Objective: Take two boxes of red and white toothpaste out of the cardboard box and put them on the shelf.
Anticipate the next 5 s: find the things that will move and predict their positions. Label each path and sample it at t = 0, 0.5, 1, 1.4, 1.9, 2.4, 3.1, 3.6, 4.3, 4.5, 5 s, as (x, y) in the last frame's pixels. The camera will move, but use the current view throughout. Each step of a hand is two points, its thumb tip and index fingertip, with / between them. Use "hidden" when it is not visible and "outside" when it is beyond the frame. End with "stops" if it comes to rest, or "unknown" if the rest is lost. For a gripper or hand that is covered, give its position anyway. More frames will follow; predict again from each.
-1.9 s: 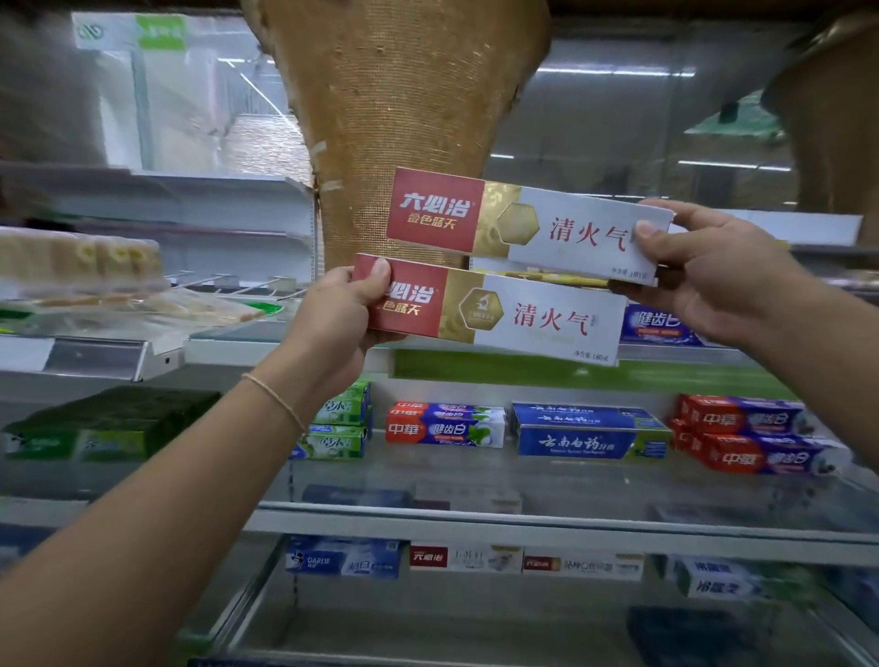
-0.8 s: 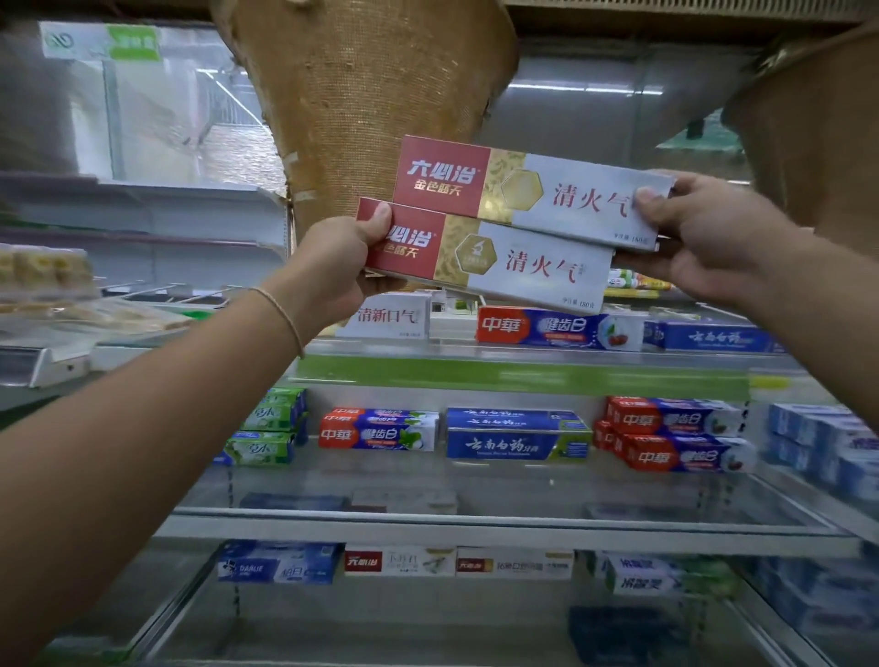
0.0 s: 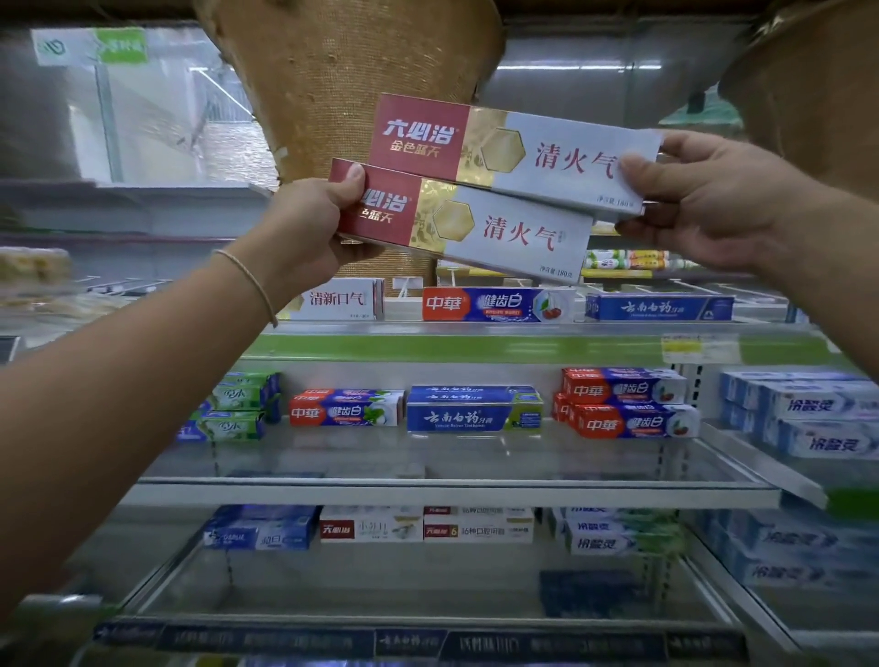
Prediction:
red and white toothpaste box: (460, 223) (572, 262) (811, 316) outside outside outside outside outside outside outside outside
red and white toothpaste box: (512, 153) (634, 193) outside outside outside outside outside outside outside outside outside
left hand: (369, 171)/(374, 191) (481, 217)/(488, 228) (690, 260)/(693, 270) outside outside outside outside outside outside outside outside
right hand: (618, 163)/(619, 149) (766, 202)/(759, 182) outside outside outside outside outside outside outside outside outside

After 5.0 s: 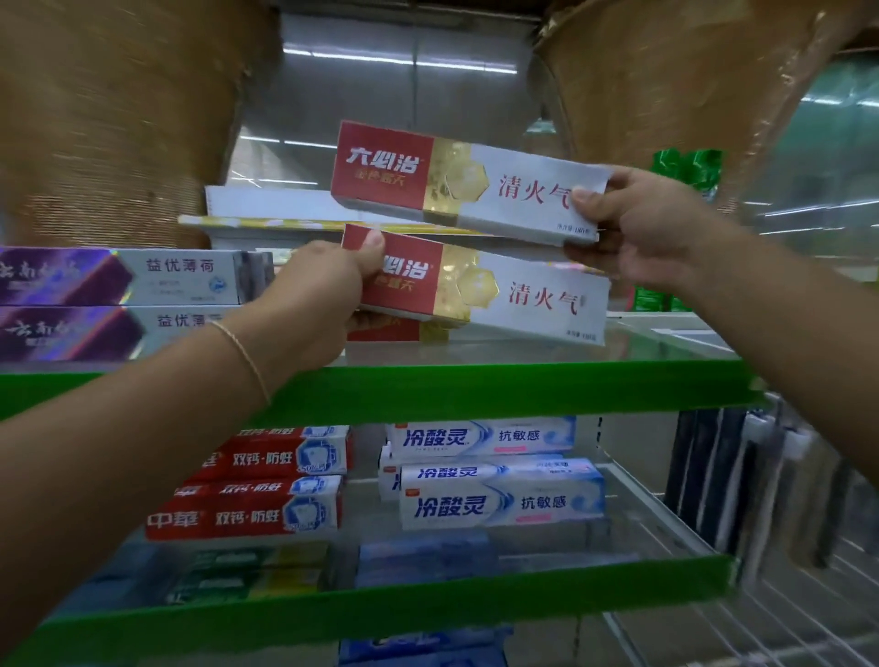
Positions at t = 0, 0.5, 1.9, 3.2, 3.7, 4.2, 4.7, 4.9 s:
red and white toothpaste box: (475, 286) (489, 318) (473, 318) hidden hidden hidden hidden hidden
red and white toothpaste box: (471, 183) (464, 220) (454, 253) hidden hidden hidden hidden hidden
left hand: (384, 227)/(377, 254) (408, 287)/(393, 306) (418, 306)/(369, 282) unknown
right hand: (564, 200)/(568, 182) (551, 216)/(554, 193) (534, 257)/(536, 230) outside unknown

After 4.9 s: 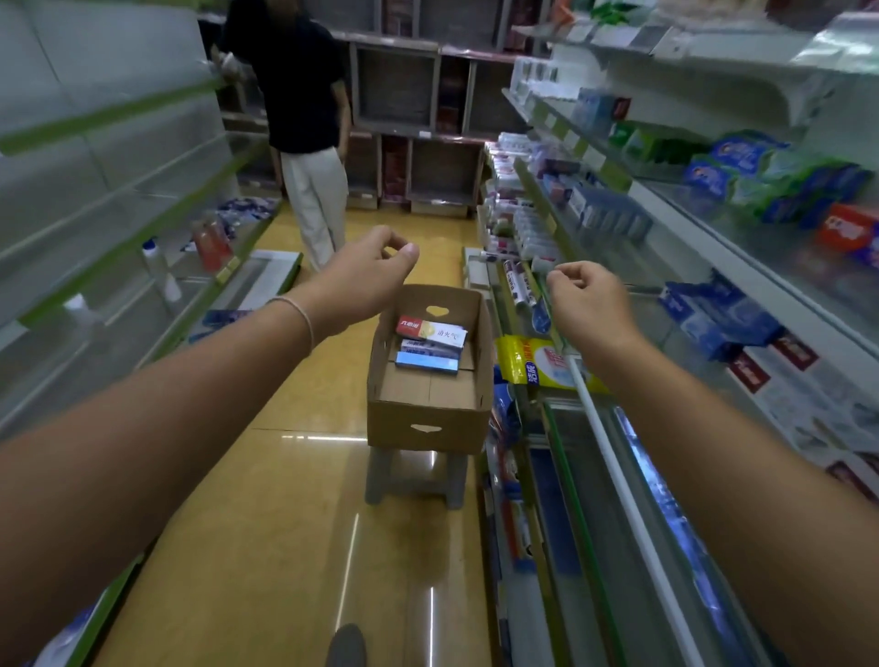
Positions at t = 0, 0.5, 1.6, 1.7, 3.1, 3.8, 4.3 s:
red and white toothpaste box: (431, 331) (431, 331) (433, 327) (432, 335) (434, 372) stops
light blue toothpaste box: hidden hidden (438, 297) (438, 297) (434, 319) (432, 326) (433, 319)
left hand: (417, 241)/(414, 247) (392, 237)/(392, 243) (420, 285)/(412, 286) (418, 295)/(411, 297) (408, 318)/(409, 324) stops
right hand: (553, 268)/(546, 272) (498, 268)/(499, 270) (464, 314)/(466, 317) (462, 317)/(466, 321) (453, 330)/(461, 331) (448, 341)/(458, 332) (445, 333)/(451, 327)

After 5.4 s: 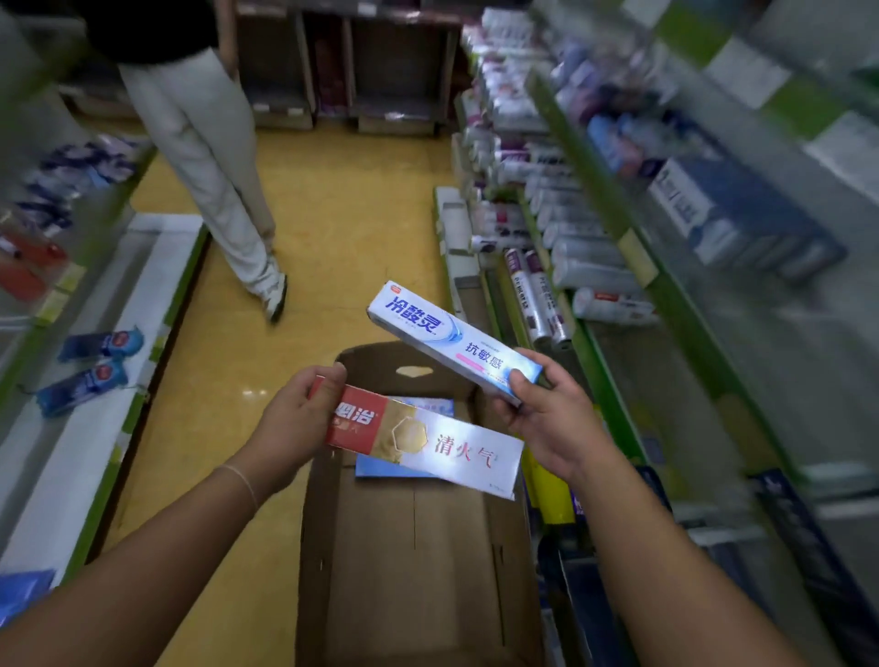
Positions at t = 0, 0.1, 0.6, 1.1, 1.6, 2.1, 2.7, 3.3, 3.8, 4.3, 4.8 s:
red and white toothpaste box: (416, 437) (410, 430) (516, 465) hidden hidden hidden hidden hidden hidden hidden hidden
light blue toothpaste box: (456, 342) (463, 334) (695, 327) hidden hidden hidden hidden hidden hidden hidden hidden
left hand: (340, 362)/(349, 376) (326, 346)/(339, 363) (395, 275)/(410, 330) unknown
right hand: (505, 375)/(510, 356) (515, 375)/(524, 352) (833, 486)/(878, 429) unknown

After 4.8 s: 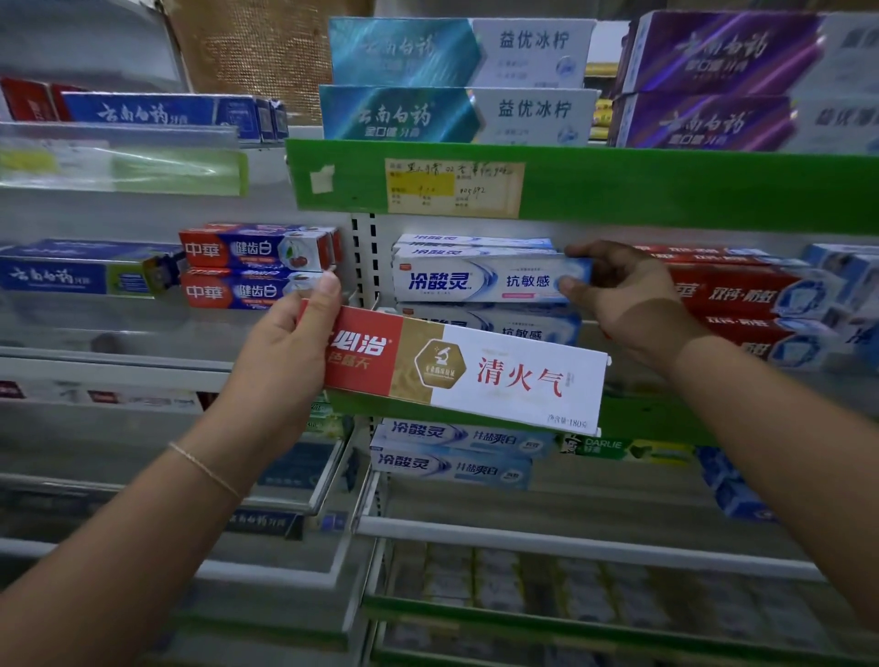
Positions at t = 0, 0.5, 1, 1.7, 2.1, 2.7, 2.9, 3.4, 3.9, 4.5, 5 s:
red and white toothpaste box: (449, 366) (467, 371) (514, 342) (778, 366) outside outside outside outside outside outside outside
light blue toothpaste box: (490, 278) (490, 287) (467, 286) stops
left hand: (328, 273)/(351, 300) (342, 283)/(365, 311) (396, 257)/(409, 282) (608, 272)/(625, 317) outside outside outside outside outside outside outside
right hand: (558, 282)/(563, 253) (556, 287)/(567, 265) (654, 260)/(626, 277) outside outside outside outside outside outside outside outside

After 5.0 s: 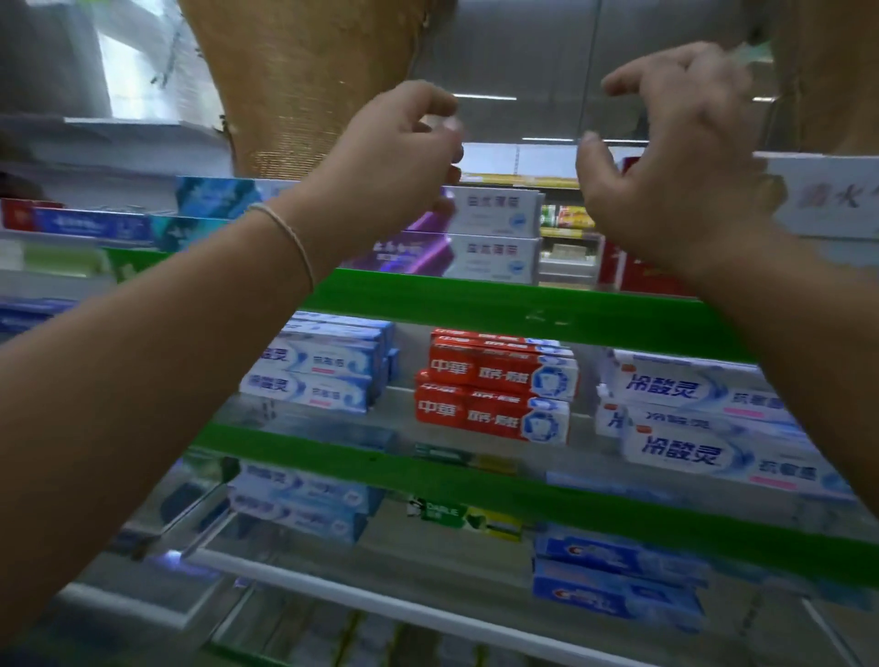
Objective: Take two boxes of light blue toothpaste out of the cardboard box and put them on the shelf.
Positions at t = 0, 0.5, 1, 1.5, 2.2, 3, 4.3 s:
left hand: (452, 126)/(464, 118) outside/(18, 203) outside outside outside outside outside
right hand: (591, 129)/(614, 86) (99, 192)/(131, 171) outside outside outside outside outside

